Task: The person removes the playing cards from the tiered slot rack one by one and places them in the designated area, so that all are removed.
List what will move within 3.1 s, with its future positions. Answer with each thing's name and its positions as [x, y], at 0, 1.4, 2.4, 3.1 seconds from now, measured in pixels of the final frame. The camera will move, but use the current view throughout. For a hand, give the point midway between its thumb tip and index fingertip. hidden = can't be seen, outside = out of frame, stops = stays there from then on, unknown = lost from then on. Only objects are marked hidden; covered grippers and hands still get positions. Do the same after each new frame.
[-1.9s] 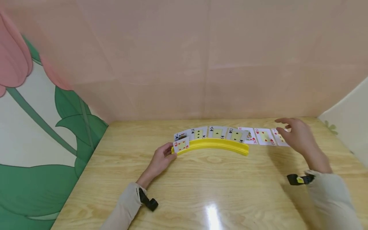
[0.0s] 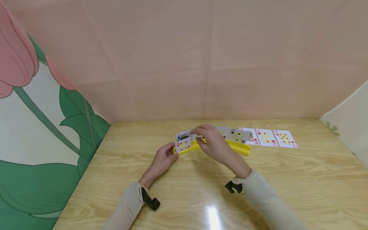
four of hearts playing card: [183, 146] [184, 147] [190, 142] [207, 134]
right hand: [200, 137] [195, 145] [201, 139] [221, 133]

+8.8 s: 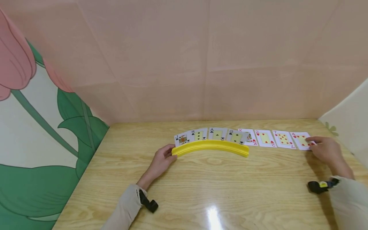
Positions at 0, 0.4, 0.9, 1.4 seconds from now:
right hand: [317, 143] [316, 143] [314, 138] [294, 130]

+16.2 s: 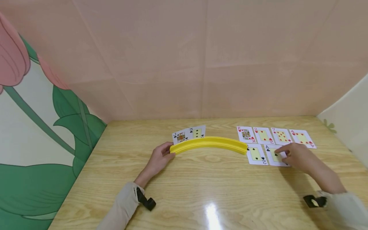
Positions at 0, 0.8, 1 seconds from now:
right hand: [286, 157] [287, 154] [283, 150]

